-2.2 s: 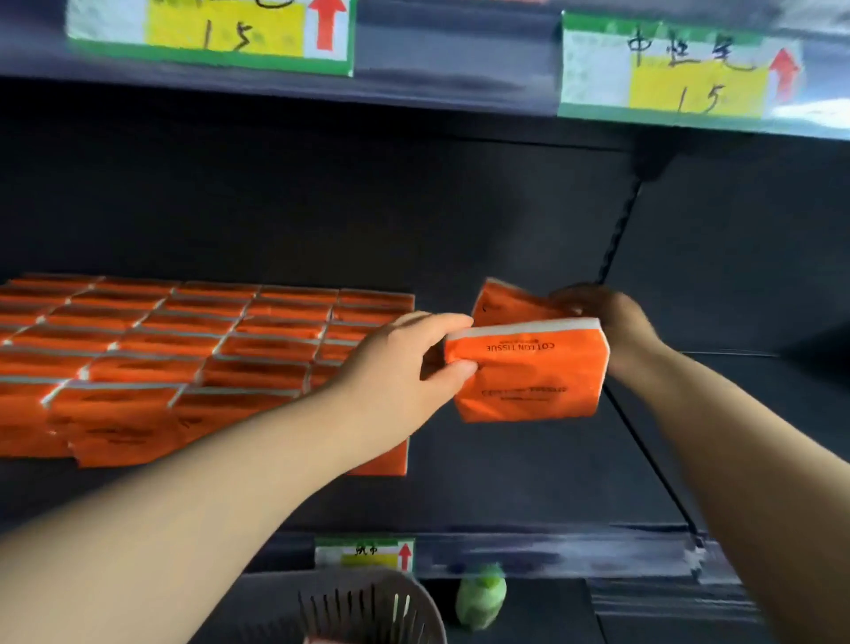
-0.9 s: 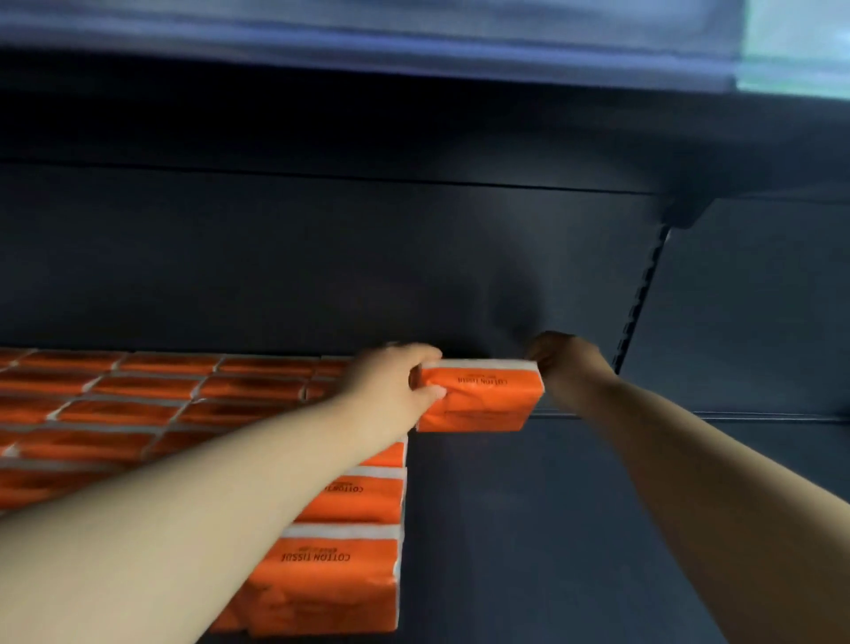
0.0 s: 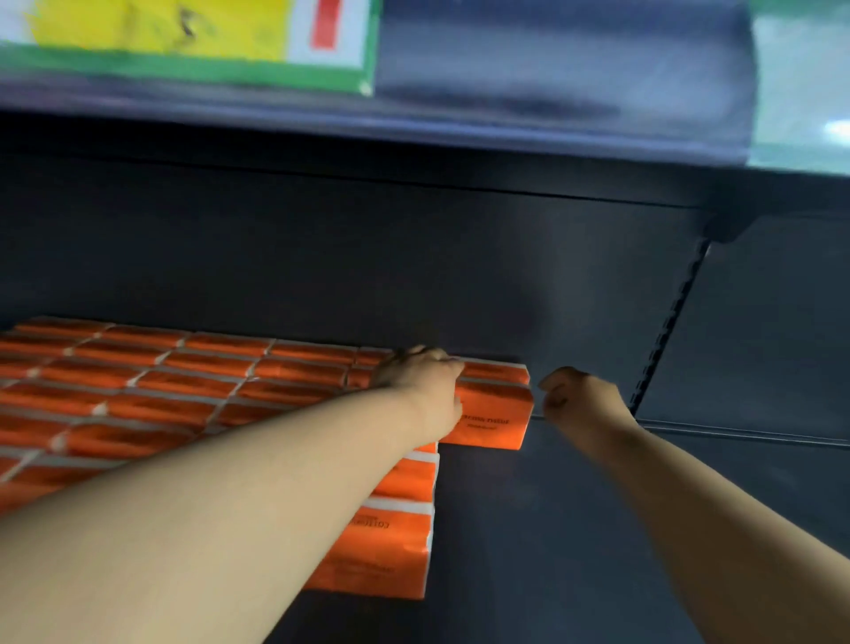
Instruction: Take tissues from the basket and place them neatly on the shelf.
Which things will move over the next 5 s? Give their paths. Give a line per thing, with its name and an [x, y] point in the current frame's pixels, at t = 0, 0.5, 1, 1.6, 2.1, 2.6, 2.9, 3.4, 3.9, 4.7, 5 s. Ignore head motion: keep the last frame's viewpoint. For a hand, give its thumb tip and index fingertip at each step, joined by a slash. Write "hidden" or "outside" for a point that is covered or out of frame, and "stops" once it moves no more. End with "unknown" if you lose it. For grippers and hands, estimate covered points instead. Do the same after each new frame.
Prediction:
left hand: [464, 383]/[464, 348] [361, 538]/[384, 437] outside outside outside outside outside outside outside outside outside
right hand: [559, 399]/[538, 385] [458, 510]/[431, 460] outside outside outside outside outside outside outside outside outside

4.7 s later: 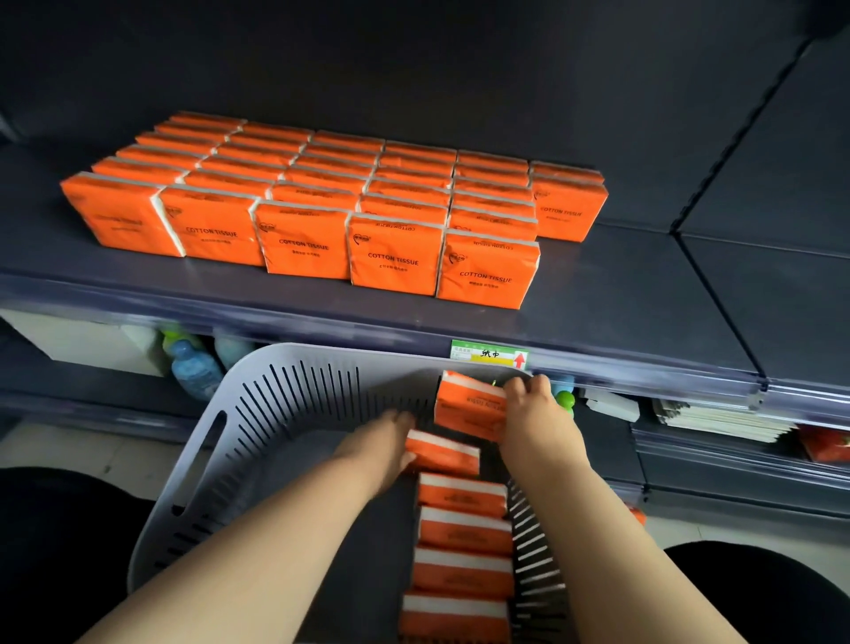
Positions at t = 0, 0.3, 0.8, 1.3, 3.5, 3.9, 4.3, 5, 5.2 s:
orange tissue pack: [471, 406] [467, 412] [620, 304] [607, 215] [574, 203] stops
orange tissue pack: [442, 454] [407, 448] [523, 399] [598, 314] [580, 238] stops
left hand: [414, 451]/[409, 427] [374, 453]/[375, 431] [488, 395]/[503, 347] [560, 309]/[565, 284] [548, 206]/[550, 184] [565, 199]/[577, 154] [510, 259]/[524, 186] [394, 487]/[399, 415] [391, 501]/[396, 434]
right hand: [518, 420]/[513, 388] [489, 417]/[501, 387] [654, 325]/[666, 281] [646, 211]/[635, 186] [622, 205]/[607, 181] [592, 217]/[580, 177] [521, 264]/[513, 210] [481, 490]/[475, 435] [482, 504]/[475, 452]

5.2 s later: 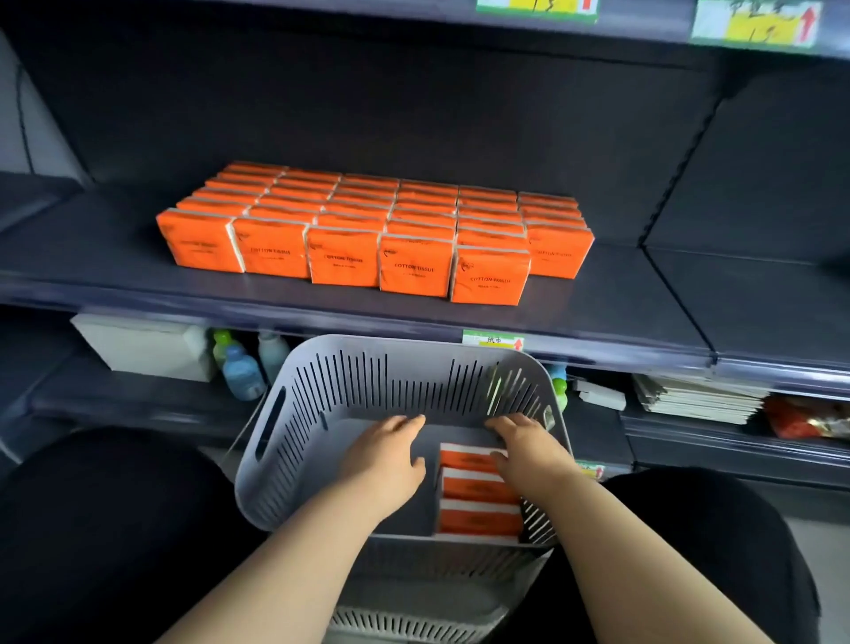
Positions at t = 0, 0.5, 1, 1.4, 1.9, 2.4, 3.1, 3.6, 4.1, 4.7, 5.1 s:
orange tissue pack: [470, 458] [465, 461] [461, 457] [459, 426] [470, 419] [469, 413] [500, 337] [575, 260] [596, 232] [558, 252] [563, 252]
orange tissue pack: [478, 487] [478, 487] [478, 487] [478, 487] [484, 479] [478, 472] [477, 389] [570, 319] [563, 293] [561, 289] [571, 284]
left hand: [424, 446]/[424, 398] [401, 484]/[405, 448] [405, 490]/[410, 458] [442, 469]/[447, 455] [458, 486]/[469, 454] [456, 465]/[458, 446] [451, 384]/[454, 341] [545, 310]/[552, 271] [542, 286]/[550, 251] [543, 282]/[549, 247] [551, 276]/[559, 239]
right hand: [494, 451]/[486, 416] [494, 455]/[490, 452] [492, 459]/[483, 445] [495, 429]/[485, 416] [500, 427]/[496, 411] [507, 418]/[498, 404] [524, 349]/[520, 315] [597, 272]/[589, 238] [623, 236]/[615, 216] [577, 246]/[568, 223] [580, 247]/[574, 223]

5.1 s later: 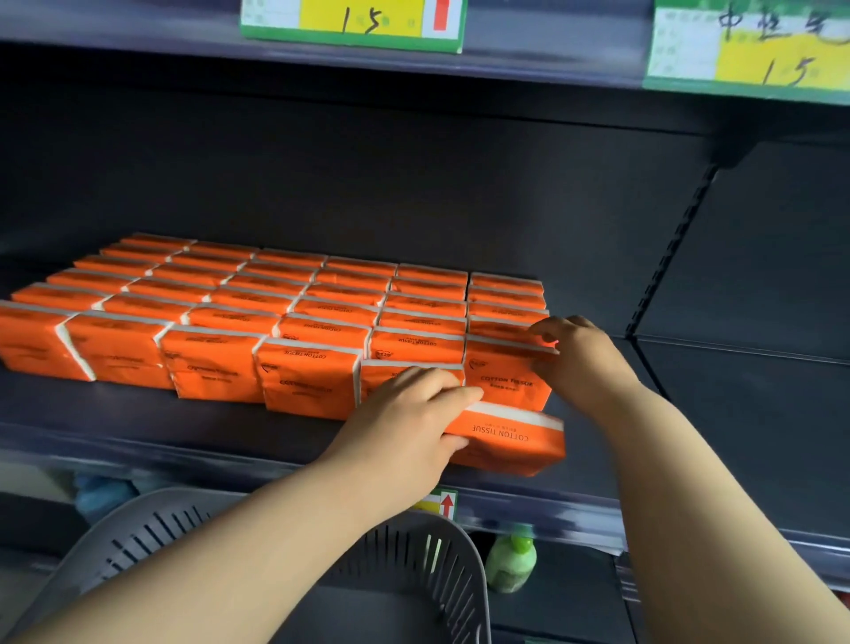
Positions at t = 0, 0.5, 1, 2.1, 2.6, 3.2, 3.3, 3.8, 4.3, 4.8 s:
orange tissue pack: [506, 440] [542, 398] [519, 409] [510, 410] stops
left hand: [477, 425]/[491, 366] [517, 371]/[526, 330] [493, 384]/[506, 352] [457, 397]/[482, 334] [385, 387]/[451, 332] [348, 492]/[378, 396] [319, 536]/[347, 432] outside/[272, 642] outside outside
right hand: [536, 358]/[530, 324] [595, 333]/[573, 322] [557, 350]/[549, 337] [545, 348]/[534, 325] [530, 355]/[517, 328] [422, 467]/[410, 427] [392, 522]/[389, 479] outside outside outside

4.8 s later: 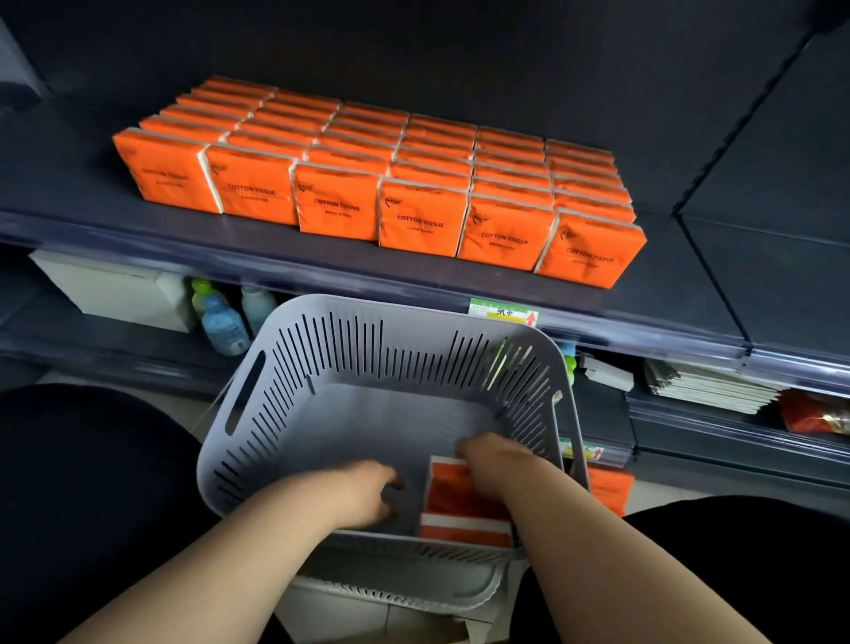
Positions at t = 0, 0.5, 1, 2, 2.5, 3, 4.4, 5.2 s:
orange tissue pack: [462, 489] [458, 478] [467, 445] [454, 427] [548, 337] [714, 249] [641, 181] [665, 164]
orange tissue pack: [465, 531] [465, 531] [475, 533] [451, 477] [511, 383] [645, 312] [710, 305] [676, 194]
left hand: [397, 505]/[408, 473] [408, 499]/[416, 473] [443, 533]/[461, 496] [433, 458]/[427, 454] [472, 374]/[497, 332] [606, 303]/[633, 257] [671, 315]/[706, 289] [676, 156]/[677, 149]
right hand: [468, 476]/[460, 458] [474, 480]/[473, 444] [475, 447]/[484, 415] [471, 435]/[475, 411] [569, 357]/[561, 311] [741, 259]/[745, 212] [663, 173]/[660, 142] [692, 165]/[695, 137]

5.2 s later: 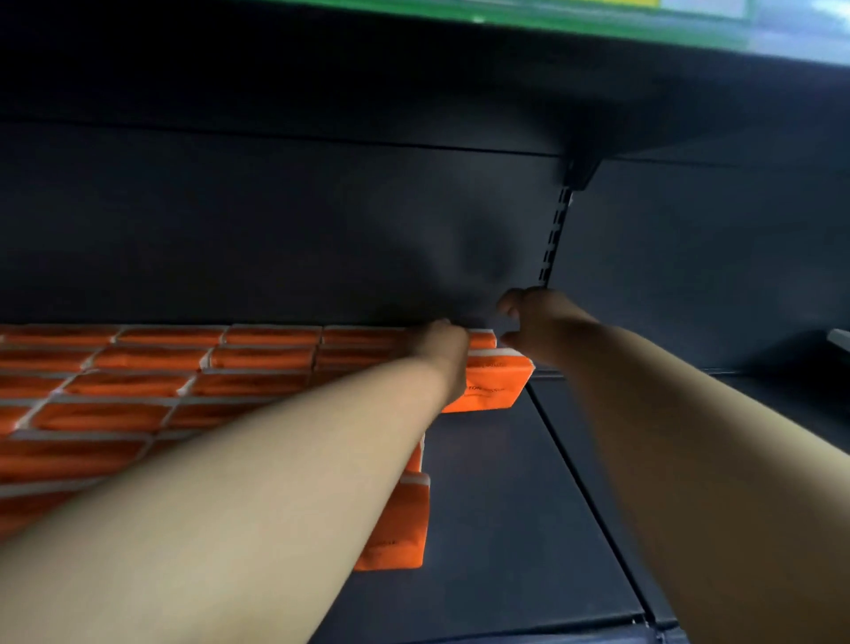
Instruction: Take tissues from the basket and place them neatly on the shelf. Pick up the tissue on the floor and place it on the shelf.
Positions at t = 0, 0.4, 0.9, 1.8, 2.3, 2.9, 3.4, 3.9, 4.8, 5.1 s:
orange tissue pack: [489, 380] [471, 380] [462, 388] stops
left hand: [467, 339]/[473, 324] [428, 355]/[433, 328] [449, 364]/[450, 323] outside outside outside outside outside outside outside
right hand: [501, 337]/[496, 301] [499, 354]/[495, 322] [494, 362]/[488, 316] outside outside outside outside outside outside outside

